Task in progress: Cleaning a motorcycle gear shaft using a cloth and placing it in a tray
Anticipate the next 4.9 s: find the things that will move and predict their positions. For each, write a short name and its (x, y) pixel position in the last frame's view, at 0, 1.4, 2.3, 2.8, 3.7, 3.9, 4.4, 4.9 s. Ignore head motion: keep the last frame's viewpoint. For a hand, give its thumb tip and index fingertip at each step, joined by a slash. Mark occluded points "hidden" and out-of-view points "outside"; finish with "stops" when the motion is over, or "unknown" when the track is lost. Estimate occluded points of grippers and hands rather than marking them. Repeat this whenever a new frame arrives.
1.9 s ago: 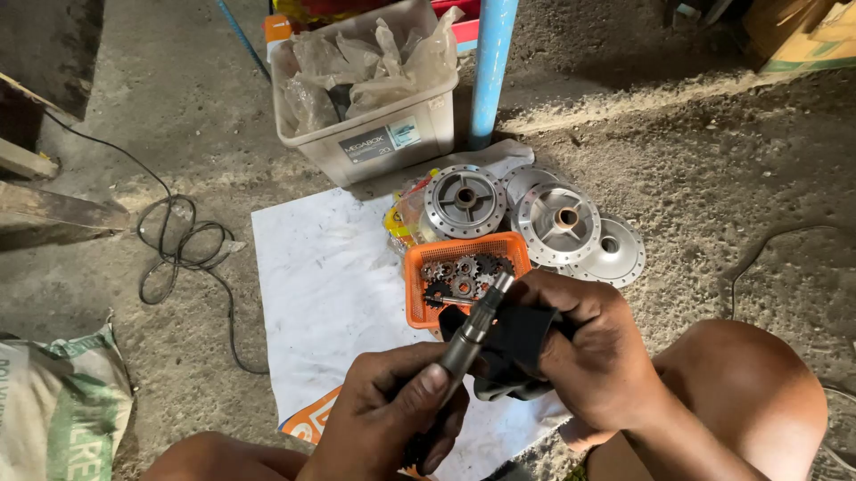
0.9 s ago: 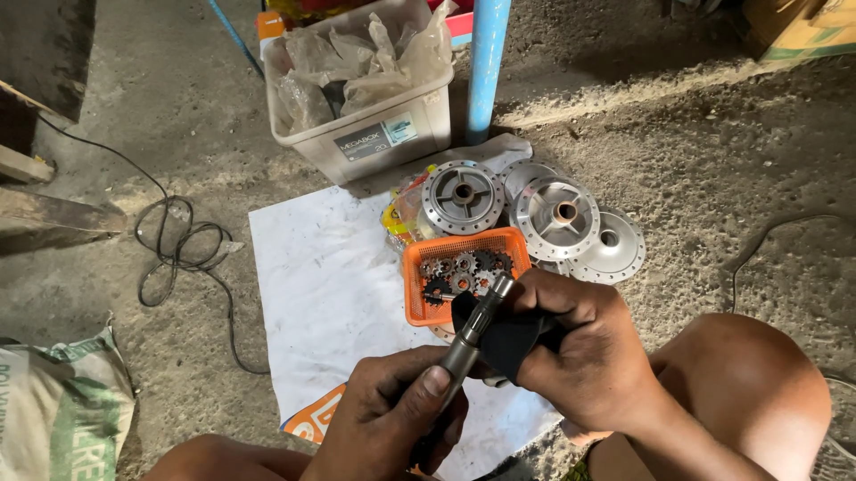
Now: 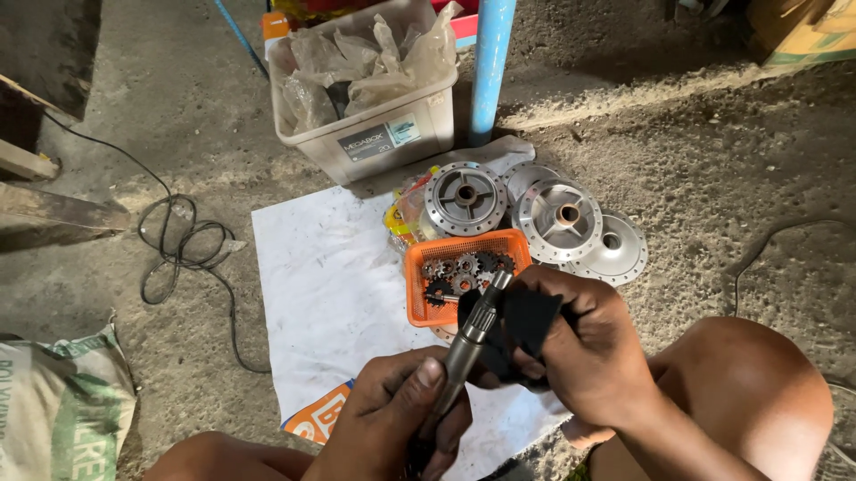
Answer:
black cloth: (516, 331) (513, 348) (502, 351) (510, 353) (517, 345) (517, 330) (527, 353) (531, 349)
left hand: (434, 367)/(485, 381) (434, 377)/(490, 405) (478, 401)/(484, 333) (463, 384)/(478, 355) (460, 383)/(445, 351) (462, 383)/(449, 354) (473, 392)/(463, 358) (472, 387)/(479, 358)
right hand: (518, 302)/(506, 332) (525, 367)/(497, 333) (501, 353)/(464, 347) (496, 314)/(453, 329) (526, 306)/(508, 277) (520, 325)/(492, 287) (533, 322)/(501, 318) (539, 321)/(526, 296)

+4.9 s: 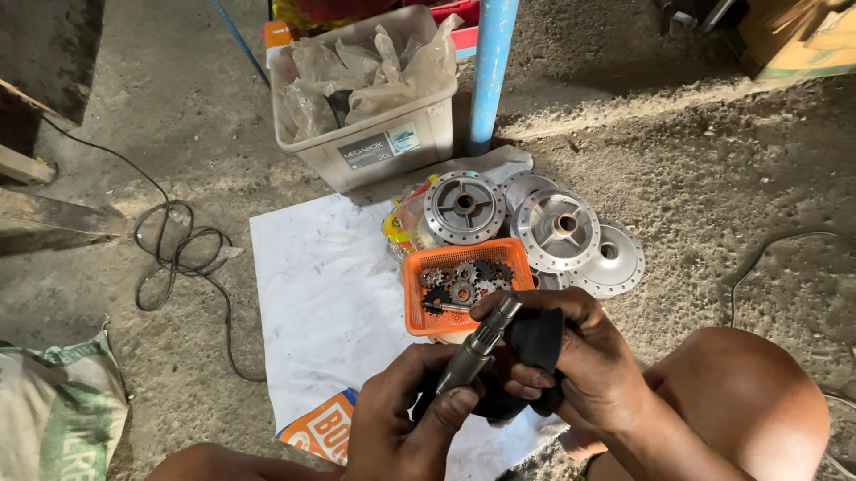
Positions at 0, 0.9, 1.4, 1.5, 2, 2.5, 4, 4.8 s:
steel gear shaft: (463, 369) (461, 358) (458, 338) (460, 338) (481, 318) (478, 315) (494, 307) (503, 312)
black cloth: (528, 355) (519, 348) (479, 356) (476, 356) (499, 324) (483, 366) (513, 336) (492, 368)
left hand: (469, 393)/(477, 364) (466, 376)/(479, 355) (443, 368)/(466, 343) (445, 372)/(467, 328) (476, 391)/(466, 353) (450, 386)/(469, 370) (450, 383)/(482, 362) (430, 370)/(476, 417)
right hand: (537, 327)/(524, 302) (517, 308)/(476, 285) (469, 368)/(446, 333) (462, 364)/(446, 341) (499, 301)/(474, 297) (461, 385)/(456, 330) (517, 323)/(516, 341) (467, 367)/(470, 339)

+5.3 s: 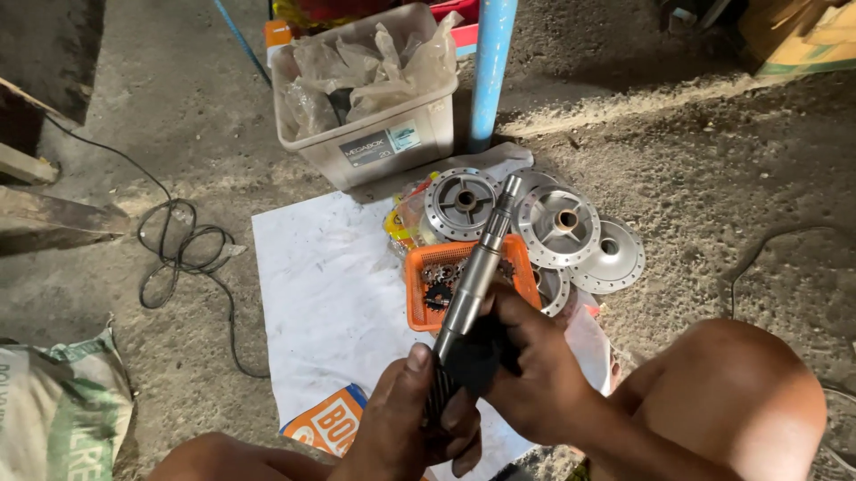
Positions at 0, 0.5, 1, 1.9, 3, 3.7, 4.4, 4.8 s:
steel gear shaft: (469, 294) (484, 304) (492, 308) (490, 300) (477, 300) (389, 309) (392, 319) (445, 327)
black cloth: (477, 358) (478, 360) (494, 352) (474, 352) (503, 321) (472, 394) (502, 378) (457, 359)
left hand: (418, 344)/(458, 398) (416, 348)/(462, 398) (428, 350)/(477, 381) (416, 340)/(417, 412) (416, 329)/(418, 407) (381, 327)/(421, 303) (356, 316)/(431, 321) (412, 335)/(464, 372)
right hand: (459, 367)/(460, 326) (461, 377)/(456, 332) (500, 358)/(486, 348) (473, 353)/(456, 318) (513, 264)/(488, 251) (482, 335)/(460, 311) (509, 367)/(459, 286) (445, 365)/(431, 336)

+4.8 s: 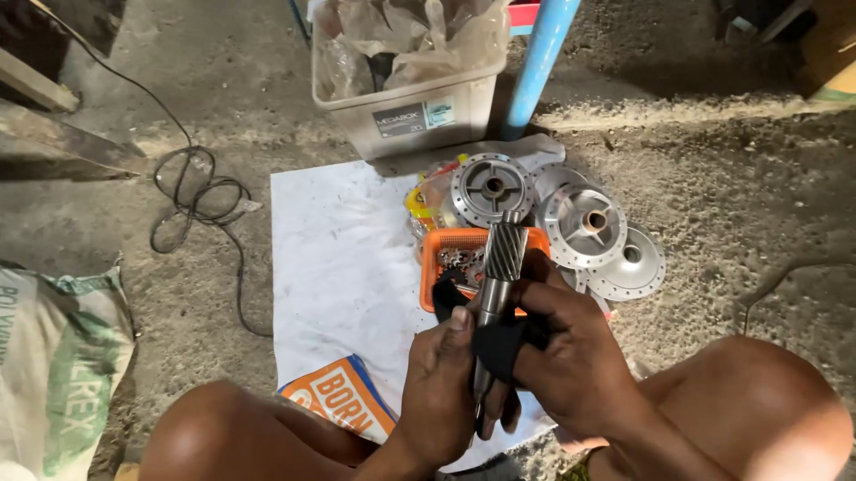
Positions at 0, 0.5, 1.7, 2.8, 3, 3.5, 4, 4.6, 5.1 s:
steel gear shaft: (492, 310) (494, 310) (493, 333) stops
black cloth: (502, 343) (507, 346) (562, 324) (564, 319) (569, 319) (562, 331) (567, 313) (553, 330) (564, 321)
left hand: (457, 314)/(506, 358) (460, 308)/(505, 347) (464, 338)/(507, 350) (484, 346)/(517, 342) (483, 344)/(517, 364) (481, 341)/(522, 361) (493, 355)/(505, 327) (489, 355)/(513, 337) (486, 349)/(513, 343)
right hand: (488, 348)/(477, 317) (490, 356)/(494, 321) (563, 321)/(553, 253) (550, 338)/(555, 267) (552, 338)/(565, 274) (564, 324)/(563, 266) (576, 324)/(548, 270) (566, 349)/(550, 269) (549, 334)/(554, 268)

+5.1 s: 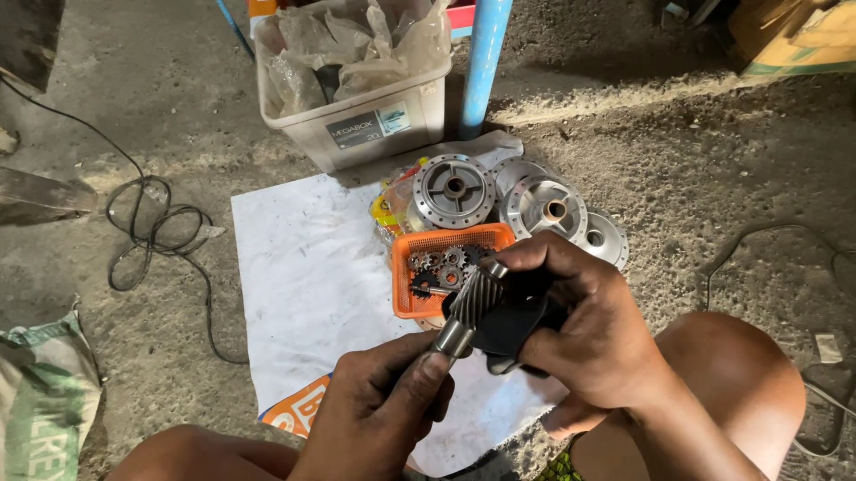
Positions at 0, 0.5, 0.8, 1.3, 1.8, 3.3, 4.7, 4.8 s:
left hand: (437, 361)/(468, 351) (448, 368)/(448, 334) (446, 364)/(452, 334) (443, 363)/(461, 336) (438, 364)/(456, 334) (449, 365)/(450, 334) (452, 367)/(453, 324) (452, 368)/(457, 327)
right hand: (499, 339)/(497, 274) (522, 320)/(494, 270) (505, 342)/(484, 265) (500, 361)/(492, 270) (502, 327)/(498, 273) (492, 351)/(491, 270) (505, 351)/(481, 262) (507, 347)/(481, 263)

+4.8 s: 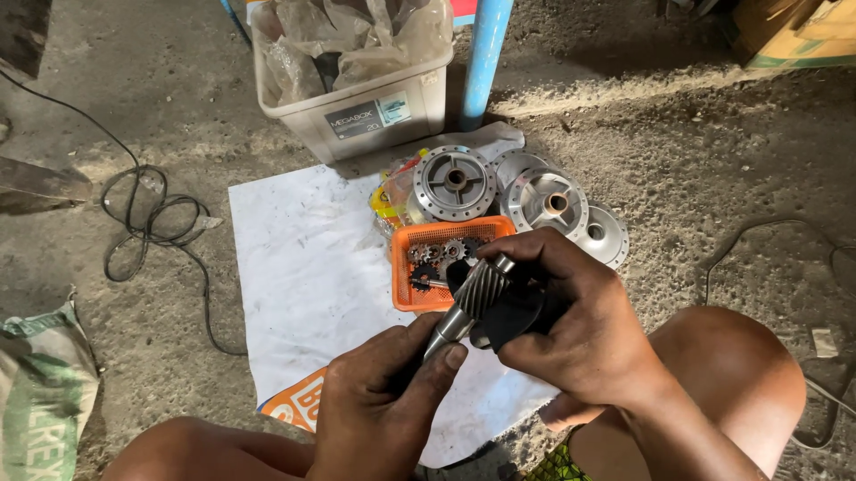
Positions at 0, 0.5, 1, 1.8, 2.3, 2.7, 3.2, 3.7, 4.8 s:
steel gear shaft: (448, 331) (452, 330) (455, 328) (455, 326) (449, 330) (449, 326) (455, 327) (453, 323) (426, 318)
black cloth: (511, 314) (527, 306) (525, 310) (519, 308) (511, 313) (512, 313) (521, 307) (516, 301) (508, 332)
left hand: (454, 363)/(459, 321) (459, 360)/(449, 317) (460, 359)/(447, 313) (457, 356)/(442, 312) (459, 363)/(457, 318) (458, 359)/(458, 316) (460, 359)/(445, 314) (459, 353)/(445, 311) (442, 347)/(430, 330)
right hand: (510, 342)/(485, 257) (530, 321)/(496, 265) (545, 319)/(495, 262) (520, 326)/(488, 258) (506, 344)/(482, 255) (501, 343)/(475, 251) (534, 323)/(485, 257) (506, 332)/(478, 257) (514, 315)/(490, 267)

